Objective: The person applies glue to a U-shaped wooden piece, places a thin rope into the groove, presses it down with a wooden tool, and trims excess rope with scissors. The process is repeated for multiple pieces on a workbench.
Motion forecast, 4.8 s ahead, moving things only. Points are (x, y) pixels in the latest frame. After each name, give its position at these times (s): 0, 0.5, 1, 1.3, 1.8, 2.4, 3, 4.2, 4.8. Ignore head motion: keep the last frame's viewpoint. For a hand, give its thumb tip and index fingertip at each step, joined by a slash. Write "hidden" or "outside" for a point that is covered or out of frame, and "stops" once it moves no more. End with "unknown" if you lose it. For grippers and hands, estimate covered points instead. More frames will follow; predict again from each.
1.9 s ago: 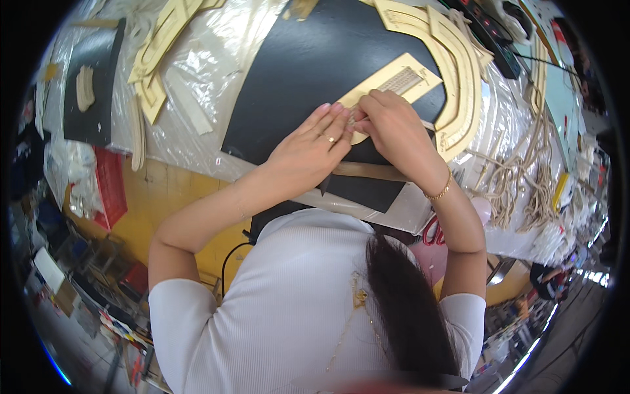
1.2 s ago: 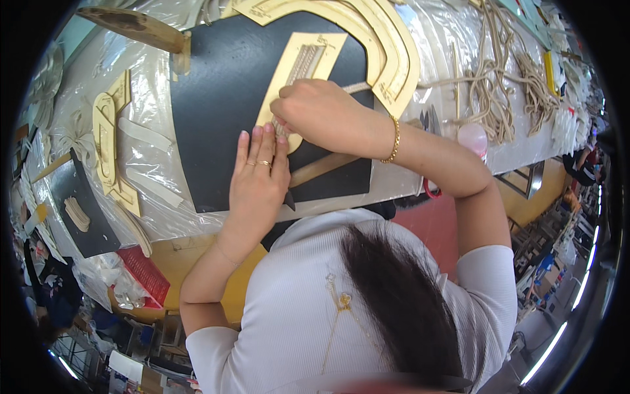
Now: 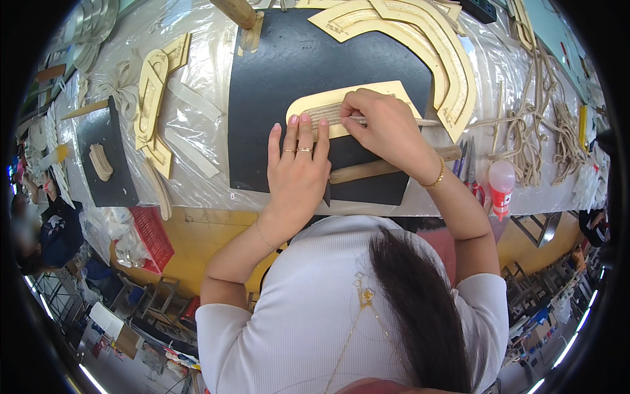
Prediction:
oblong coiled beige rope piece: (335, 113) (342, 110) (341, 110) (339, 110) (345, 110) stops
long beige rope strand: (428, 122) (438, 122) (433, 113) (432, 112) (414, 109) (421, 107) (428, 105) stops
hammer with wooden handle: (374, 168) (374, 168) (374, 168) (374, 168) (374, 168) (374, 168) (431, 145) (417, 132) (382, 138)
left hand: (315, 156)/(323, 122) (332, 148)/(332, 119) (330, 148)/(347, 115) (358, 145)/(359, 110) (363, 145)/(371, 110) (371, 140)/(382, 105) (296, 134)/(288, 110) (320, 132)/(299, 94) (323, 131)/(300, 93)
right hand: (346, 119)/(350, 114) (362, 116)/(366, 111) (371, 113)/(376, 110) (370, 112)/(378, 106) (396, 107)/(399, 102) (392, 102)/(406, 77) (412, 164)/(421, 142) (414, 136)/(406, 106) (374, 142)/(357, 112)

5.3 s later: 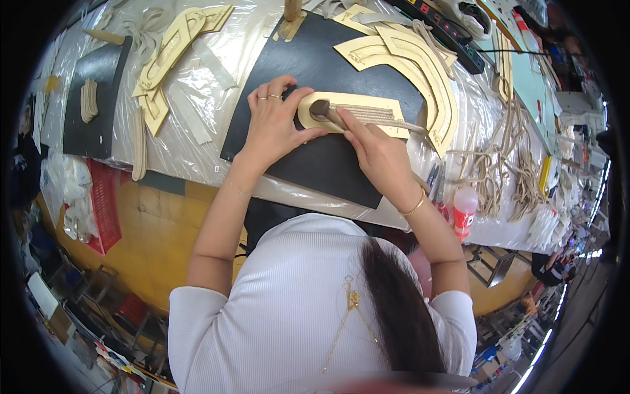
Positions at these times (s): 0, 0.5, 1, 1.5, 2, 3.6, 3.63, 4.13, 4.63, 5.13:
flat wooden template with rounded end and slot: (352, 113) (349, 115) (343, 114) (348, 114) (350, 115) (353, 115) (354, 114) (355, 116) (367, 118) (379, 123)
hammer with wooden handle: (356, 133) (383, 126) (402, 130) (418, 141) (420, 141) (370, 145) (372, 147) (394, 169) (394, 178) (394, 178)
left hand: (319, 131)/(310, 92) (315, 122)/(303, 93) (311, 122)/(298, 94) (311, 123)/(297, 95) (313, 122)/(300, 96) (305, 125)/(299, 87) (304, 126)/(298, 87) (318, 128)/(312, 102) (316, 125)/(309, 103) (330, 117)/(316, 105)
right hand: (352, 136)/(343, 105) (360, 131)/(357, 100) (384, 140)/(387, 110) (408, 139)/(412, 111) (408, 143)/(412, 116) (355, 146)/(348, 116) (355, 149)/(347, 119) (375, 176)/(380, 151) (339, 166)/(358, 135) (338, 160)/(353, 136)

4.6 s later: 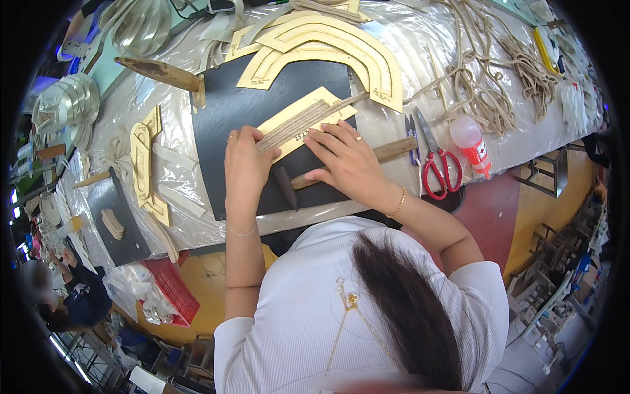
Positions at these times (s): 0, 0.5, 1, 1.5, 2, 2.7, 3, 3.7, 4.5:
flat wooden template with rounded end and slot: (303, 121) (309, 122) (327, 115) stops
oblong coiled beige rope piece: (293, 126) (302, 124) (286, 129) (306, 123) (327, 156) (308, 180) (306, 178) (330, 166) (334, 173)
long beige rope strand: (352, 99) (351, 98) (352, 101) (350, 103) (352, 105) (360, 131) (360, 132) (363, 119) (363, 119)
red-handled scissors: (434, 151) (434, 151) (434, 151) (432, 157) (440, 188) (371, 180) (377, 183) (403, 183) (370, 185)
left hand: (274, 152)/(257, 138) (279, 139)/(264, 136) (258, 148)/(244, 143) (301, 133)/(289, 119) (330, 135)/(328, 133) (323, 166)/(322, 167) (327, 165)/(325, 166) (316, 157)/(311, 160) (323, 151)/(327, 159)
right hand: (309, 176)/(308, 140) (307, 170)/(306, 143) (381, 153)/(387, 133) (439, 187)/(444, 163) (444, 212)/(425, 189) (378, 227)/(371, 190) (374, 218)/(381, 202) (394, 217)/(411, 174) (455, 151)/(484, 127)

